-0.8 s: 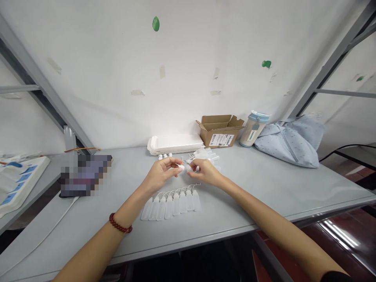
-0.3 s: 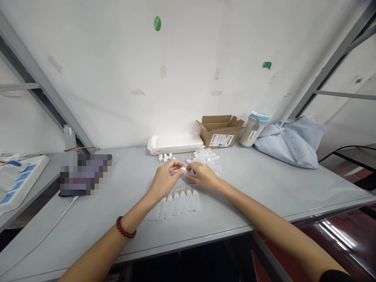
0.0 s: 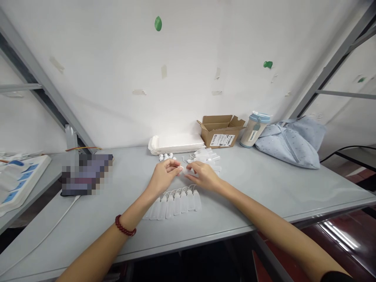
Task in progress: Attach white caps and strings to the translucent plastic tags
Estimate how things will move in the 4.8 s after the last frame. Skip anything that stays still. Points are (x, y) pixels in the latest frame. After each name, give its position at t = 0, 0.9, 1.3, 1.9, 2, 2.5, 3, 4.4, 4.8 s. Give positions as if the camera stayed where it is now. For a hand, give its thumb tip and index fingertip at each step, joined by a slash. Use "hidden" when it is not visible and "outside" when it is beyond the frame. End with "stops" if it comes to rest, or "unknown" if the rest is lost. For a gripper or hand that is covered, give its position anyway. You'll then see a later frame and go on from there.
left hand: (183, 168)/(181, 166) (183, 164)/(178, 163) (184, 164)/(177, 166) (184, 163)/(178, 164) (184, 164)/(179, 163) (182, 164)/(181, 162) (184, 163)/(182, 171) (184, 164)/(183, 173) (183, 163)/(177, 175)
right hand: (186, 175)/(187, 171) (184, 171)/(184, 171) (184, 171)/(184, 170) (184, 170)/(184, 170) (185, 169)/(183, 170) stops

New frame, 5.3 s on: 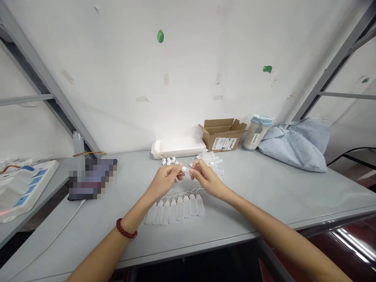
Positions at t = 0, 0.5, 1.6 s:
small translucent plastic bottle: (189, 171) (190, 174) (197, 170)
white cap with thin tip: (182, 169) (184, 173) (190, 166)
left hand: (184, 164)/(185, 177) (187, 172)/(186, 182) (177, 163)/(179, 172)
right hand: (190, 168)/(193, 171) (191, 169)/(194, 173) (196, 162)/(200, 166)

